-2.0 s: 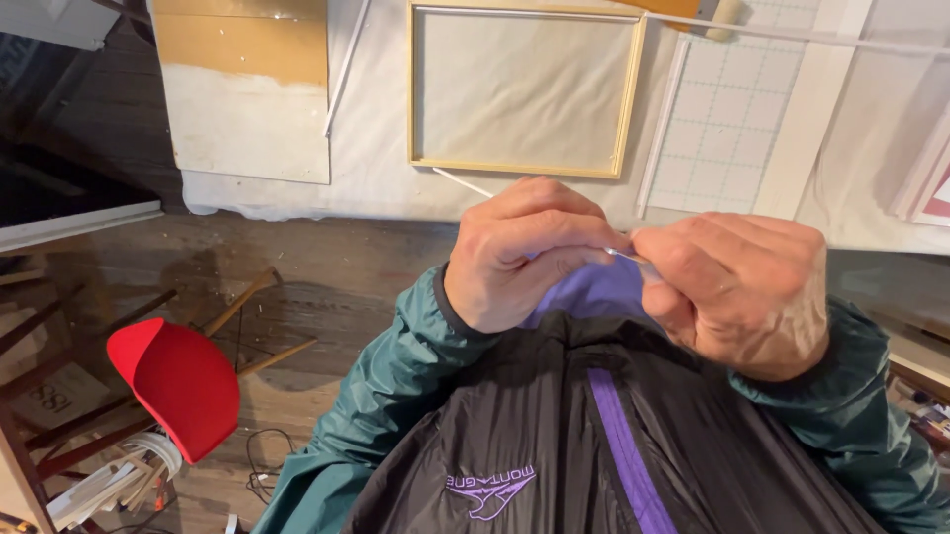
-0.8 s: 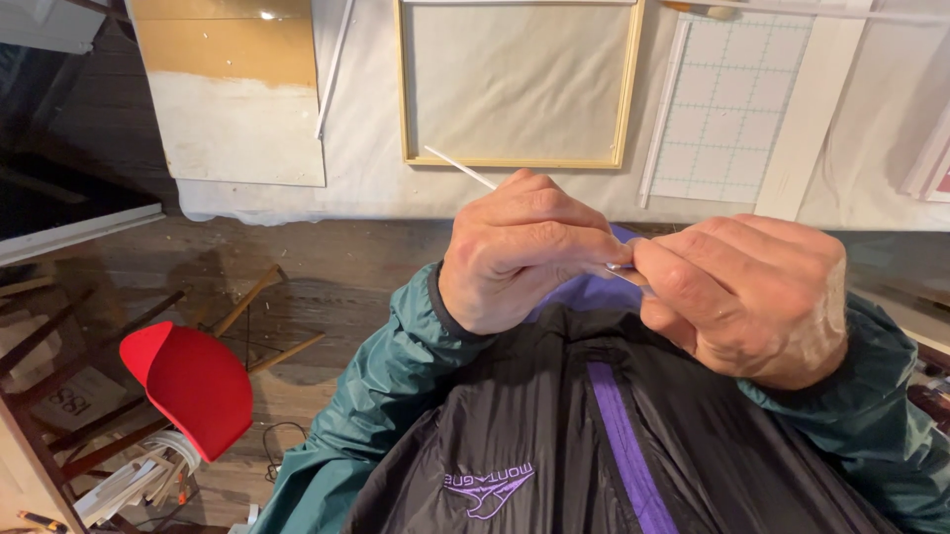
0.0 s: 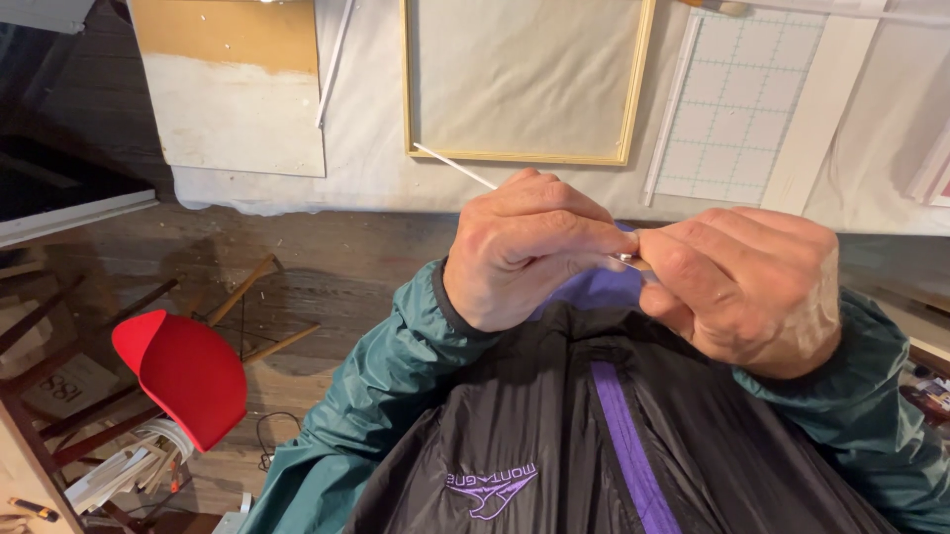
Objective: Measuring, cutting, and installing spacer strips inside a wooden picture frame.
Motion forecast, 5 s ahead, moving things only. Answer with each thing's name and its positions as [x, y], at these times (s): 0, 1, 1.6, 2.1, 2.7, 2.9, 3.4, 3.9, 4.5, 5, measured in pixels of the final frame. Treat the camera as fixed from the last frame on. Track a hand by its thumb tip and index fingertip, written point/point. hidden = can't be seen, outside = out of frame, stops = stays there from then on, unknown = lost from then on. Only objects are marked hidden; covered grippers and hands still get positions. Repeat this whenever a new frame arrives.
thin white spacer strip: [475, 177] [584, 169] [582, 167] [581, 165] [584, 173] [585, 175] [589, 181] [585, 181] [592, 187] [650, 177]
yellow and black utility knife: [635, 264] [634, 203] [628, 195] [627, 194] [625, 198] [625, 199] [630, 203] [632, 206] [635, 209] [692, 206]
left hand: [614, 265]/[626, 239] [570, 184]/[583, 189] [567, 182]/[569, 199] [564, 183]/[566, 195] [565, 187]/[562, 205] [568, 191]/[564, 207] [574, 196]/[568, 208] [570, 199]/[557, 208] [574, 204]/[562, 208] [628, 199]/[628, 195]
right hand: [625, 272]/[645, 234] [623, 226]/[633, 156] [632, 219]/[626, 149] [634, 215]/[626, 146] [632, 216]/[624, 150] [628, 214]/[626, 152] [618, 208]/[630, 156] [609, 215]/[634, 158] [611, 221]/[642, 160] [664, 216]/[706, 156]

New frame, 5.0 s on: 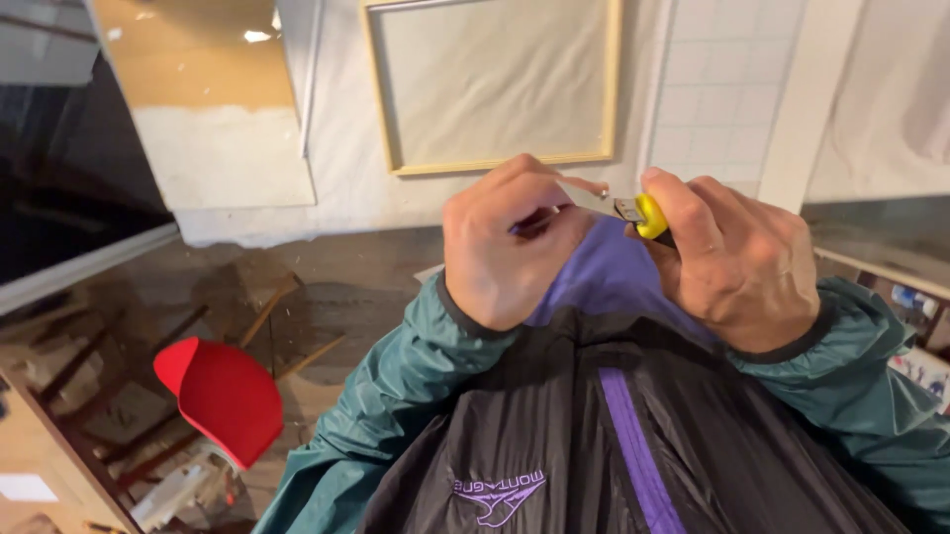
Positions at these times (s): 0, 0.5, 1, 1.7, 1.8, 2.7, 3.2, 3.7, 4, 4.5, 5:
thin white spacer strip: [603, 193] [808, 191] [644, 191] [346, 287] [324, 297] [353, 248] [348, 253] [343, 255] [344, 255] [348, 255] [339, 254]
yellow and black utility knife: [650, 217] [833, 233] [772, 238] [548, 223] [531, 206] [371, 250] [355, 258] [357, 258] [360, 259] [364, 259] [438, 320]
left hand: [584, 216]/[583, 213] [798, 199]/[798, 186] [520, 92]/[513, 79] [468, 261]/[462, 219] [444, 258]/[446, 225] [350, 259]/[354, 251] [346, 261]/[344, 260] [341, 263]/[339, 261] [343, 262]/[338, 261] [344, 261]/[341, 259] [347, 273]/[335, 251]
right hand: [627, 226]/[656, 168] [793, 232]/[798, 213] [749, 245]/[720, 242] [518, 238]/[520, 217] [497, 240]/[495, 213] [373, 253]/[375, 244] [358, 257]/[372, 261] [360, 258]/[375, 261] [361, 258]/[378, 264] [368, 260]/[384, 266] [397, 258]/[396, 254]

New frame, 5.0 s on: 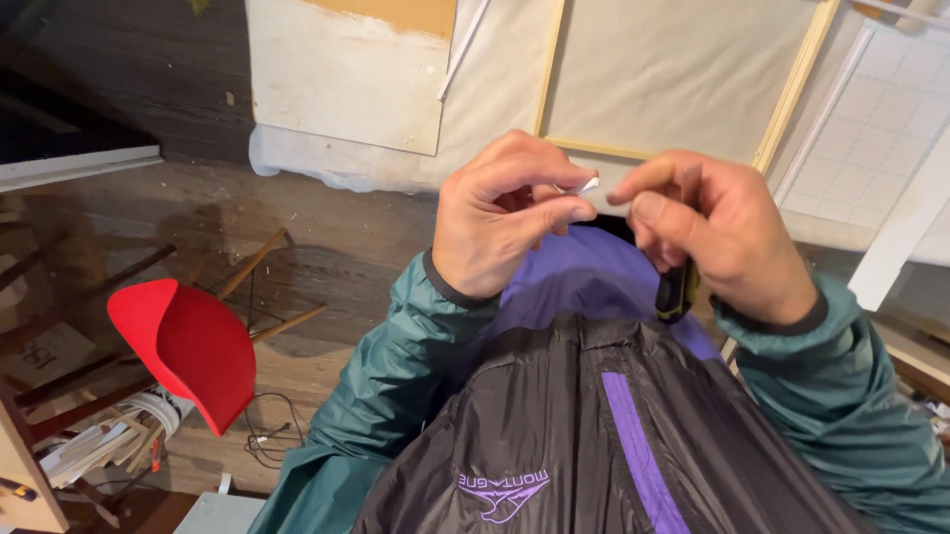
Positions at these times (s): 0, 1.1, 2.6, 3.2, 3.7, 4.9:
thin white spacer strip: [588, 185] [598, 181] [597, 180] [595, 185] [602, 188] [640, 215]
yellow and black utility knife: [675, 282] [665, 214] [620, 179] [615, 200] [620, 195] [703, 272]
left hand: [586, 209]/[588, 180] [598, 202]/[586, 185] [593, 194]/[592, 187] [593, 204]/[591, 190] [599, 203]/[599, 193] [639, 237]/[634, 214]
right hand: [641, 204]/[625, 202] [617, 182]/[619, 182] [629, 182]/[633, 194] [623, 201]/[626, 207] [626, 195]/[627, 201] [669, 223]/[643, 215]

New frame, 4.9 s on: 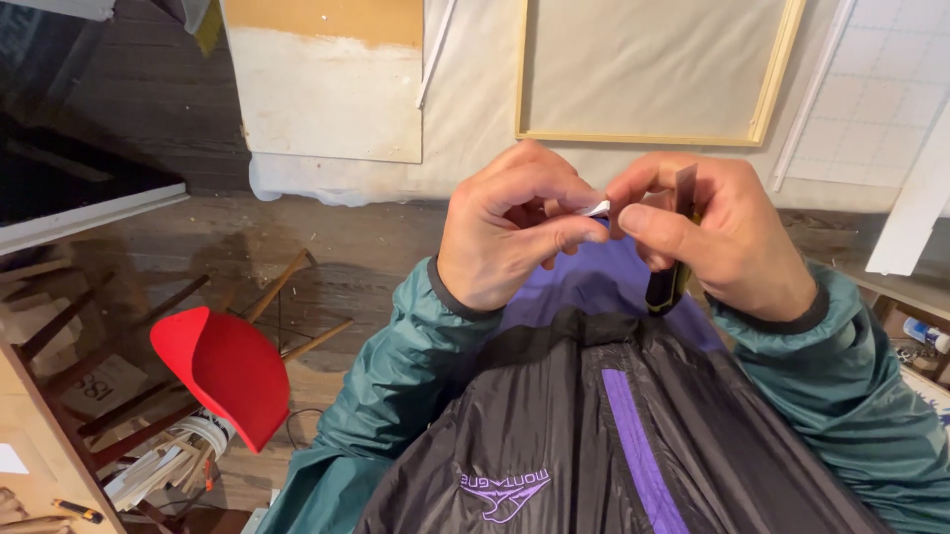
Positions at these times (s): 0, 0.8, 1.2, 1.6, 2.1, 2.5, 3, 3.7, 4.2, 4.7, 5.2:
thin white spacer strip: [597, 209] [787, 230] [852, 245] [306, 135] [569, 187] [819, 179] [742, 209] [473, 172] [452, 167] [438, 183] [554, 173]
yellow and black utility knife: [672, 260] [852, 293] [902, 301] outside [901, 338] [842, 243] [794, 227] [660, 247] [642, 249] [694, 236] [676, 194]
left hand: [599, 230]/[590, 208] [789, 253]/[798, 221] [843, 261]/[850, 232] [68, 111]/[103, 108] [556, 36]/[575, 47] [812, 188]/[817, 178] [736, 216]/[741, 200] [628, 242]/[628, 217] [615, 246]/[614, 217] [610, 244]/[607, 223] [553, 188]/[556, 185]
right hand: [632, 214]/[609, 208] [822, 233]/[789, 230] [881, 239]/[864, 250] outside unknown

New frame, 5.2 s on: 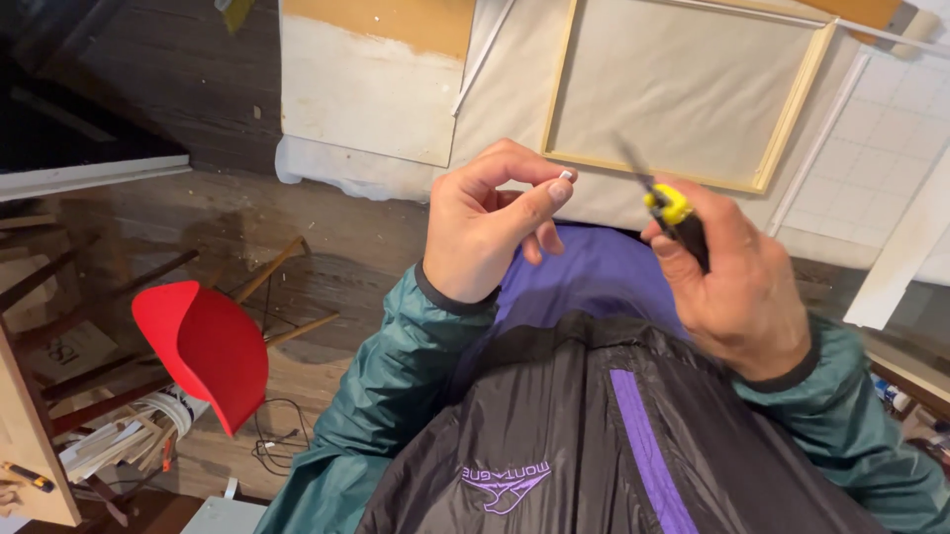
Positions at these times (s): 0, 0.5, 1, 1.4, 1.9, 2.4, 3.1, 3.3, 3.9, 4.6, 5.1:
thin white spacer strip: [566, 175] [552, 179] [554, 185] [514, 202] [565, 190] [549, 191] [470, 186] [403, 189] [349, 199] [590, 170] [612, 162]
yellow and black utility knife: [672, 211] [615, 209] [614, 209] [618, 210] [616, 211] [617, 216] [546, 200] [492, 194] [435, 132] [410, 115] [410, 115]
left hand: [563, 189]/[566, 187] [534, 196]/[546, 195] [538, 198]/[552, 198] [544, 203]/[555, 208] [556, 206]/[564, 198] [542, 206]/[544, 208] [462, 207]/[466, 193] [408, 203]/[407, 187] [354, 211]/[344, 200] [494, 131]/[480, 124] [531, 163]/[533, 151]
right hand: [652, 239]/[668, 190] [622, 236]/[617, 173] [627, 235]/[617, 171] [627, 235]/[621, 175] [615, 239]/[622, 175] [613, 238]/[619, 177] [541, 219]/[522, 166] [480, 218]/[475, 188] [429, 165]/[414, 118] [689, 188]/[687, 185] [690, 175]/[687, 168]

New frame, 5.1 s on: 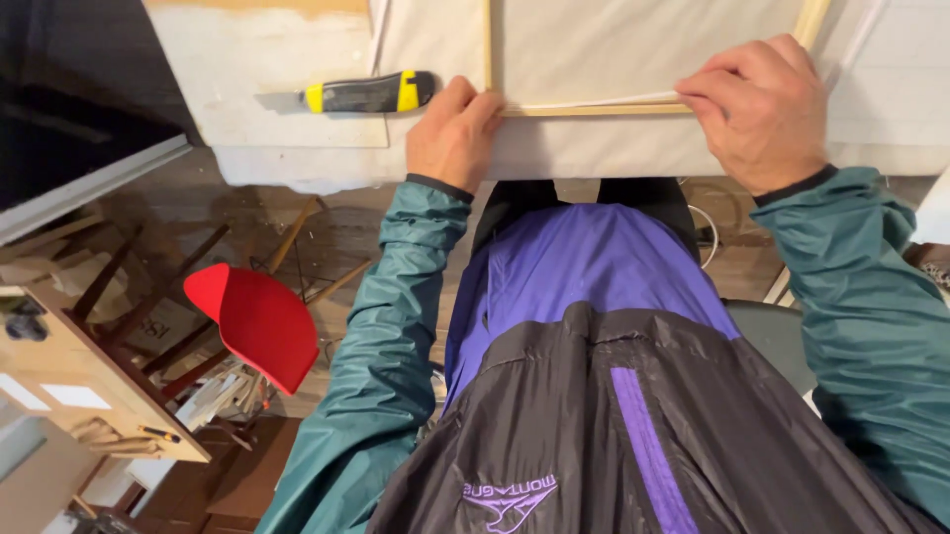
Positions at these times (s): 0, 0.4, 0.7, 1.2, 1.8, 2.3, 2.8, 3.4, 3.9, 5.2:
thin white spacer strip: [597, 102] [636, 89] [638, 91] [638, 87] [626, 97] [631, 96] [742, 63] [362, 284] [313, 287] [316, 285]
yellow and black utility knife: [359, 95] [359, 95] [359, 95] [359, 95] [359, 95] [359, 95] [359, 95] [359, 95] hidden [364, 160]
left hand: [501, 119]/[500, 106] [499, 111]/[497, 100] [498, 112]/[498, 99] [498, 110]/[495, 98] [496, 112]/[494, 99] [488, 110]/[478, 87] [468, 130]/[471, 114] [436, 192]/[436, 165] [345, 195]/[328, 157] [349, 186]/[331, 144]

